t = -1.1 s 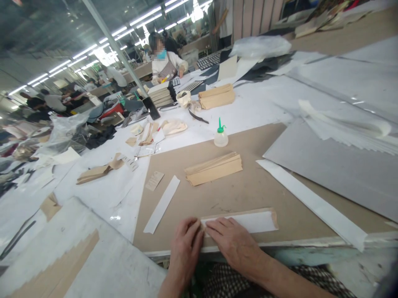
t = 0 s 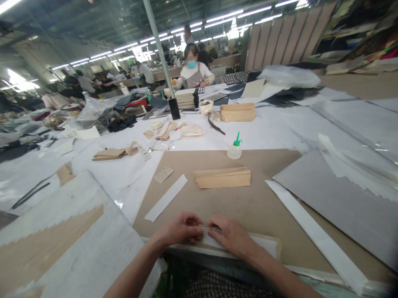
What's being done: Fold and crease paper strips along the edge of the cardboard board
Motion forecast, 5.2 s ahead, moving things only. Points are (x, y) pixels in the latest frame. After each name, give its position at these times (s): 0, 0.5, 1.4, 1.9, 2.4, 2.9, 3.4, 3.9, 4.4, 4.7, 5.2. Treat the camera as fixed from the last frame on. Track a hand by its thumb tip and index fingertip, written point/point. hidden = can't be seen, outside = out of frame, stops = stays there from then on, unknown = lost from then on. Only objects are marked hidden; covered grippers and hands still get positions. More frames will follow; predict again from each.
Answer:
tan strip with white backing: (241, 242) (240, 240) (234, 241) (243, 243) (247, 244) (244, 246) (250, 247) (249, 248) (248, 248) (250, 245) (252, 247)
left hand: (205, 233)/(201, 230) (199, 224)/(201, 229) (204, 233)/(206, 236) (208, 243)/(218, 232) (213, 240)/(223, 233) (264, 243)/(266, 239) (274, 244)/(277, 239) (282, 245)/(287, 243) (281, 254)/(285, 242) (257, 248)/(261, 235) (233, 245)/(230, 233)
right hand: (212, 231)/(210, 232) (211, 228)/(209, 230) (230, 236)/(223, 233) (250, 239)/(243, 234) (275, 243)/(268, 239) (273, 240)/(276, 241) (292, 259)/(285, 251) (294, 262)/(287, 250) (301, 263)/(286, 237) (301, 263)/(293, 239) (299, 264)/(283, 238)

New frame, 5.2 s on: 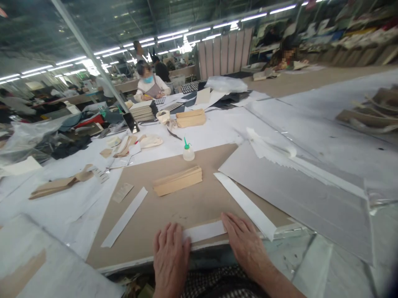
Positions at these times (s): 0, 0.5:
tan strip with white backing: (200, 233) (201, 246)
left hand: (185, 238)/(183, 227) (220, 242)/(225, 244)
right hand: (234, 232)/(221, 216) (240, 228)/(230, 215)

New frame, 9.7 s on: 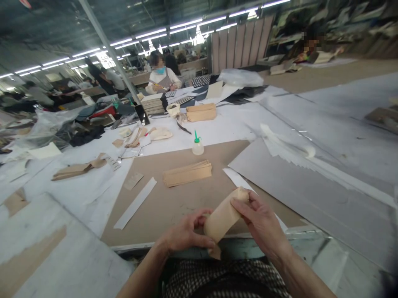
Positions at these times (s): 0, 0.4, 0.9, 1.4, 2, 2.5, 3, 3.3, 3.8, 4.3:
plain tan strip: (224, 218) (205, 223) (206, 222) (203, 223) (203, 222) (203, 222) (205, 224) (205, 223) (203, 225) (211, 224)
left hand: (214, 249)/(217, 216) (177, 228)/(177, 208) (173, 228)/(175, 207) (169, 224)/(165, 229) (166, 219)/(164, 217) (164, 228)/(173, 224) (164, 234)/(171, 227) (156, 235)/(159, 225) (170, 239)/(175, 227) unknown
right hand: (235, 200)/(233, 193) (231, 216)/(234, 203) (192, 232)/(180, 227) (178, 236)/(170, 230) (180, 238)/(169, 231) (177, 240)/(168, 231) (177, 241)/(172, 233) (185, 233)/(174, 220) (184, 239)/(173, 220) (256, 227)/(247, 214)

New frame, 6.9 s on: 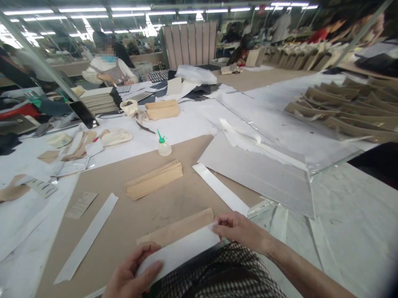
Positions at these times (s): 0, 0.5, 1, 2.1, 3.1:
white paper strip: (180, 251) (179, 231) (179, 231) (178, 232) (178, 234)
left hand: (160, 259)/(159, 252) (164, 238)/(160, 232) (165, 237)/(161, 233) (145, 246)/(145, 235) (143, 248)/(145, 238)
right hand: (212, 229)/(214, 236) (210, 218)/(214, 221) (210, 218)/(213, 221) (204, 217)/(214, 220) (203, 217)/(214, 220)

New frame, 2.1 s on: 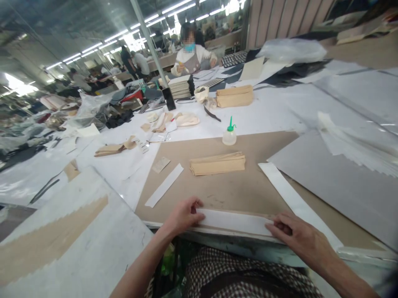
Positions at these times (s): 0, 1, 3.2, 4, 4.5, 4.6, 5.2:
left hand: (202, 217)/(202, 208) (200, 217)/(202, 210) (196, 231)/(211, 226) (261, 234)/(270, 233) (266, 240)/(273, 232) (267, 240)/(272, 232) (263, 240)/(271, 231)
right hand: (268, 223)/(279, 232) (267, 223)/(279, 232) (270, 249)/(275, 217) (284, 238)/(278, 223) (290, 245)/(276, 233) (290, 246)/(276, 233) (288, 242)/(272, 230)

